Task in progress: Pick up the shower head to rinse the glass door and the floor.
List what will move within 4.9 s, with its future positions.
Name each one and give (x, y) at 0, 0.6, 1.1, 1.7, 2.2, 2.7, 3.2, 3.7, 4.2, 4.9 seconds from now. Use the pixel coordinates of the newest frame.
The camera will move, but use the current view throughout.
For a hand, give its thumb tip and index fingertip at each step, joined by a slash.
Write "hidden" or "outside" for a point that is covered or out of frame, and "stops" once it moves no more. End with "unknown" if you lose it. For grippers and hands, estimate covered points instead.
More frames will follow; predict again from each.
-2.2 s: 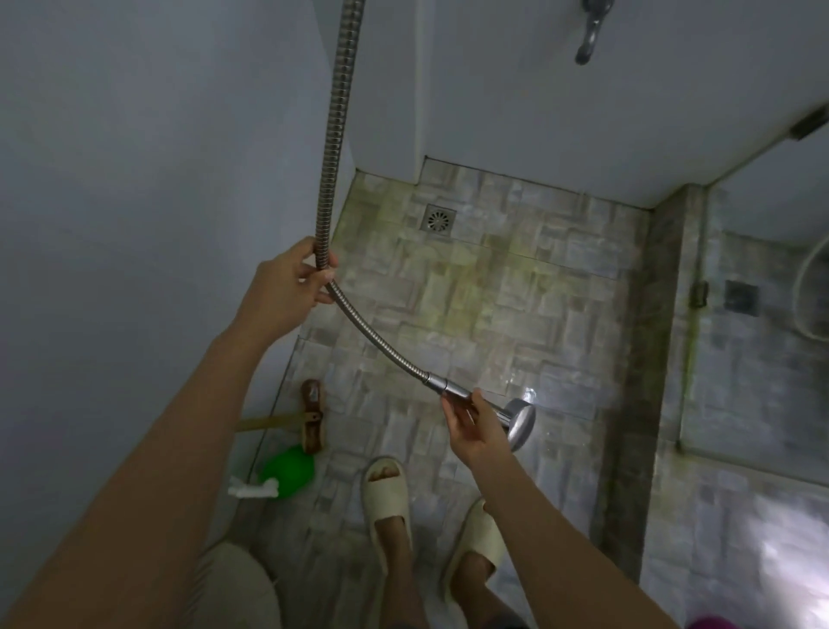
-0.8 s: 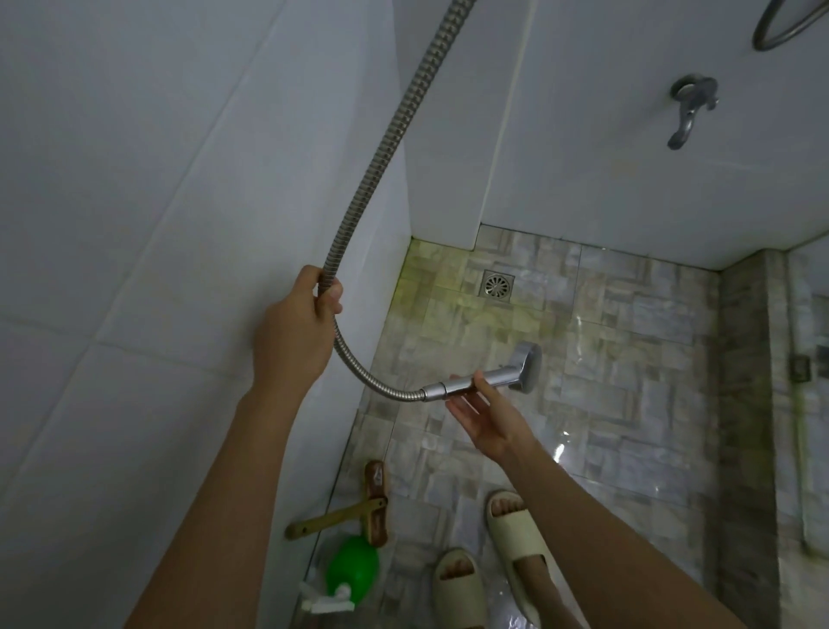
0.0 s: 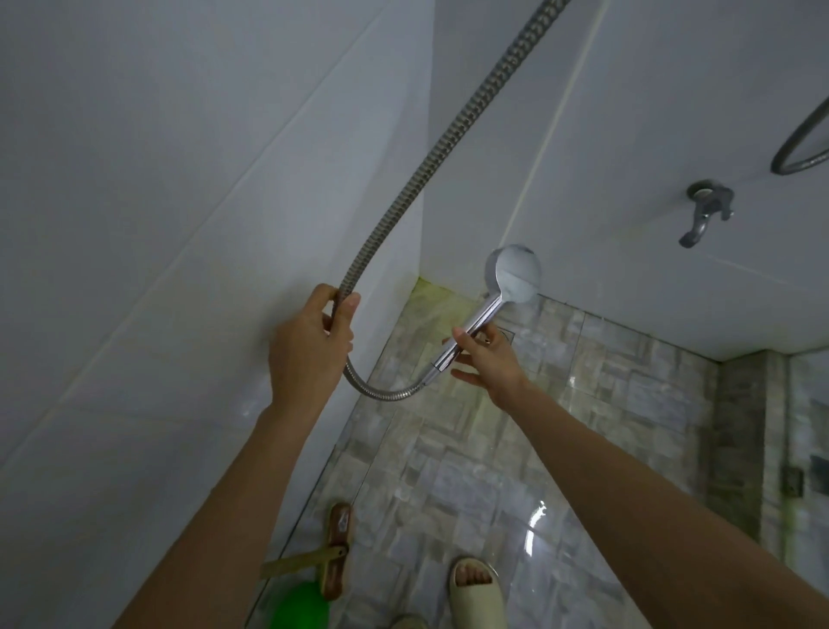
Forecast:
chrome shower head: (494, 305) (471, 246) (474, 225) (510, 230) (553, 243) (477, 272) (412, 305) (416, 310) (382, 368) (406, 489)
flexible metal shower hose: (355, 272) (377, 263) (393, 264) (413, 275) (420, 276) (371, 305) (342, 359) (288, 358) (272, 388) (251, 403)
left hand: (354, 291)/(352, 303) (380, 275)/(374, 308) (395, 281)/(389, 292) (412, 290)/(408, 298) (420, 291)/(416, 295) (374, 317)/(369, 317) (343, 378)/(338, 367) (286, 381)/(284, 372) (269, 409)/(270, 395) (247, 422)/(253, 408)
right hand: (453, 329)/(459, 334) (446, 286)/(456, 274) (459, 271)/(471, 257) (490, 277)/(508, 269) (521, 280)/(535, 277) (452, 315)/(462, 308) (401, 358)/(417, 342) (393, 361)/(410, 343) (353, 422)/(370, 401) (355, 507)/(363, 500)

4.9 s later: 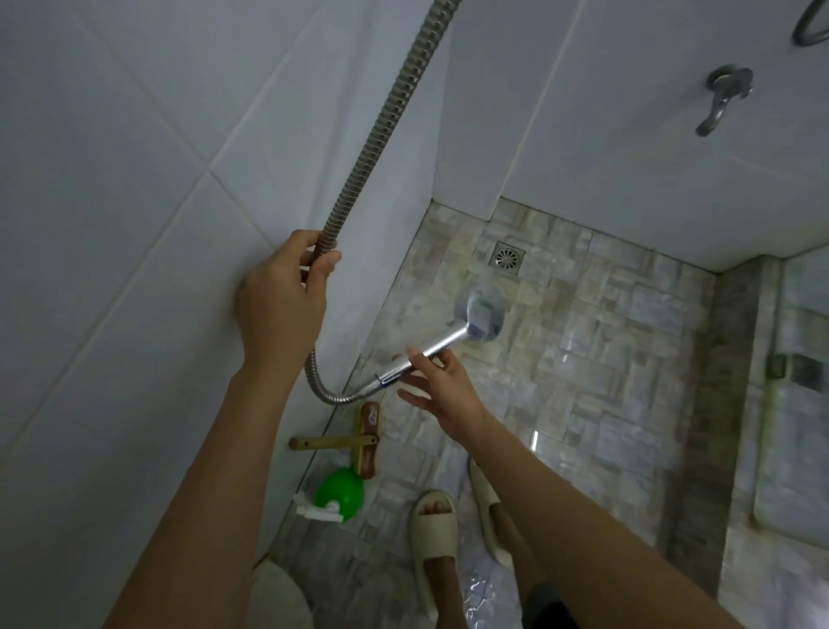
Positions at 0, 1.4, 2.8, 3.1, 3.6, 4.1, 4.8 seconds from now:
chrome shower head: (451, 337) (556, 416) (566, 369) (514, 351) (515, 295) (514, 233) (491, 120)
flexible metal shower hose: (329, 233) (449, 221) (458, 168) (413, 161) (394, 158) (405, 158) (418, 154)
left hand: (329, 246)/(329, 241) (452, 241)/(455, 244) (462, 181)/(467, 188) (415, 175)/(420, 179) (392, 176)/(405, 171) (403, 172)/(412, 175) (422, 161)/(421, 173)
right hand: (408, 350)/(412, 351) (521, 386)/(523, 395) (534, 359)/(540, 362) (481, 347)/(482, 349) (481, 299)/(483, 299) (478, 253)/(486, 255) (485, 165)/(493, 154)

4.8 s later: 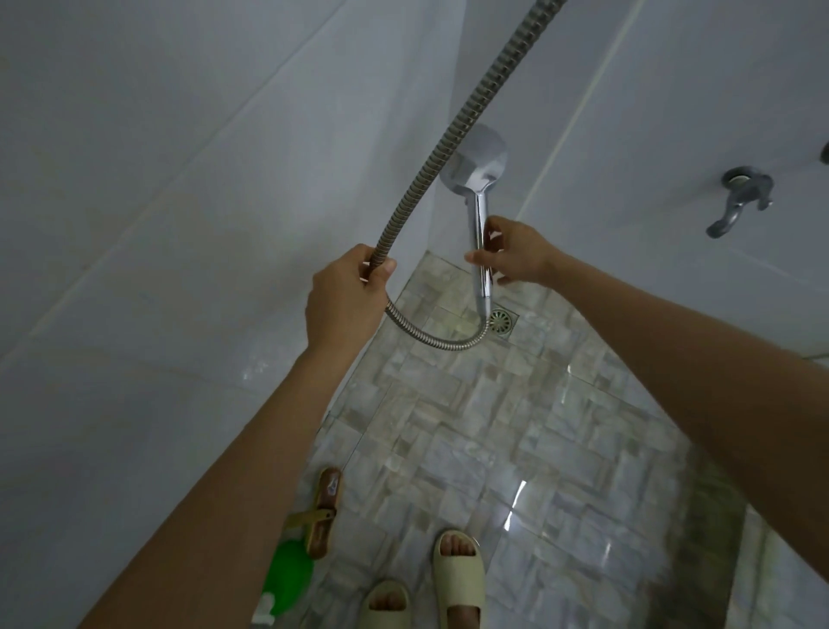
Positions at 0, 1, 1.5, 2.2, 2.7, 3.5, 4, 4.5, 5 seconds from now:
chrome shower head: (477, 208) (494, 271) (470, 435) (597, 570) (739, 568) outside outside (818, 427) (740, 412)
flexible metal shower hose: (382, 249) (384, 266) (381, 319) (470, 353) (548, 270) (684, 238) (675, 228) (610, 236) (559, 236)
left hand: (386, 258)/(384, 270) (386, 277)/(383, 281) (383, 334)/(383, 332) (472, 372)/(470, 370) (559, 298)/(564, 303) (688, 268)/(695, 267) (676, 254)/(689, 252) (611, 266)/(622, 260) (566, 260)/(567, 253)
right hand: (466, 255)/(478, 241) (468, 310)/(477, 300) (439, 444)/(433, 440) (557, 541)/(554, 540) (686, 527)/(696, 535) outside outside (766, 409)/(768, 414) (697, 403)/(694, 403)

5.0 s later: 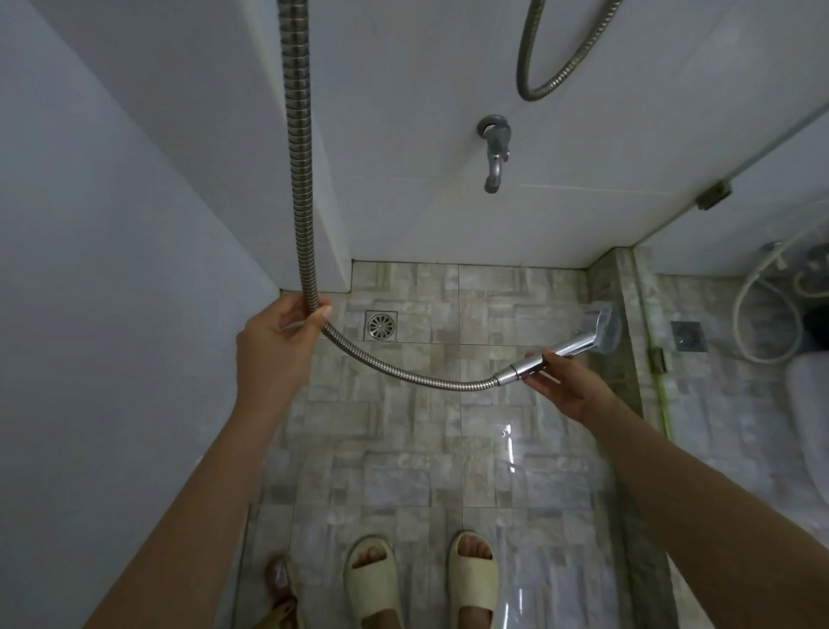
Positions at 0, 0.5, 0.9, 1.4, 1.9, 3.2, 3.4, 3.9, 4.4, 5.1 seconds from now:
chrome shower head: (574, 348) (513, 281) (457, 263) (396, 261) (307, 312) (532, 421) (555, 415) (523, 398) (546, 323) hidden
flexible metal shower hose: (308, 285) (262, 301) (243, 311) (194, 320) (116, 355) (286, 378) (313, 370) (296, 347) (321, 292) hidden
left hand: (328, 306)/(328, 298) (280, 318)/(279, 311) (261, 328)/(260, 319) (212, 339)/(212, 331) (138, 377)/(131, 370) (305, 402)/(302, 399) (329, 392)/(330, 390) (315, 373)/(318, 365) (326, 361)/(311, 344) unknown
right hand: (540, 354)/(537, 355) (479, 302)/(483, 299) (429, 295)/(434, 289) (375, 297)/(380, 286) (290, 356)/(298, 342) (496, 424)/(500, 428) (511, 417)/(514, 419) (490, 409)/(489, 409) (500, 359)/(505, 353) unknown

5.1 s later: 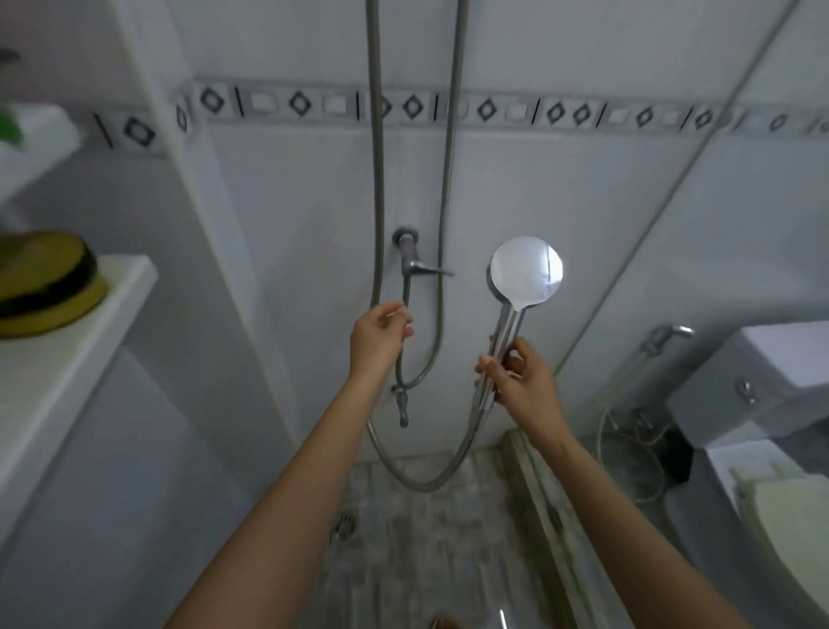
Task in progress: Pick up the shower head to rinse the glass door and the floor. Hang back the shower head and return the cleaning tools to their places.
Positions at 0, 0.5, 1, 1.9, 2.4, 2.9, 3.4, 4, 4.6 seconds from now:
chrome shower head: (510, 315) (555, 203) (568, 152) hidden hidden hidden hidden hidden outside
flexible metal shower hose: (377, 285) (387, 296) (411, 355) (422, 78) outside outside outside outside outside
left hand: (403, 311)/(407, 308) (416, 282)/(412, 290) (498, 392)/(493, 369) outside/(509, 6) outside outside outside outside (307, 160)/(326, 137)
right hand: (482, 356)/(491, 357) (518, 255)/(521, 251) (522, 204)/(525, 211) outside unknown

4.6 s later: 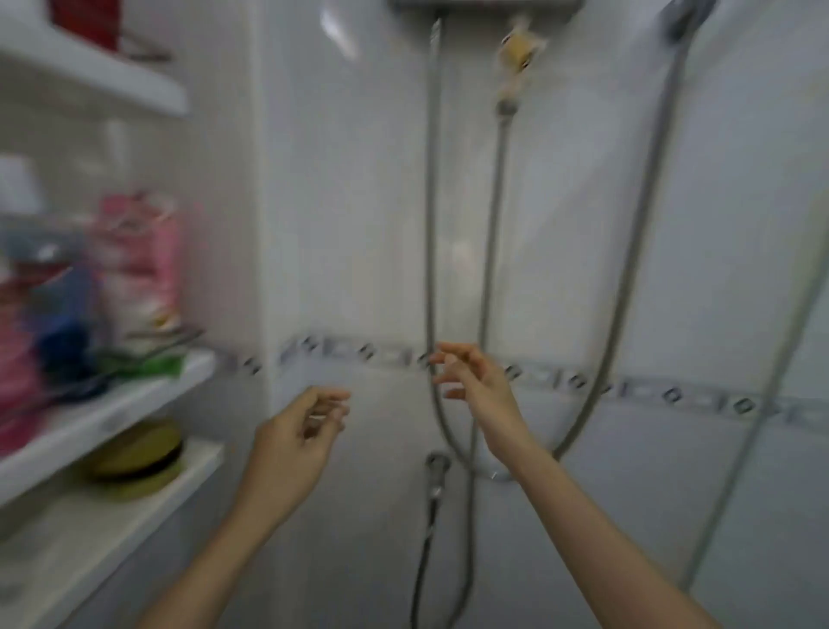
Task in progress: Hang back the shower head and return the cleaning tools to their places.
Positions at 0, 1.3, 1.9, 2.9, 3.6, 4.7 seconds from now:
right hand: (451, 358)/(440, 349) outside outside unknown

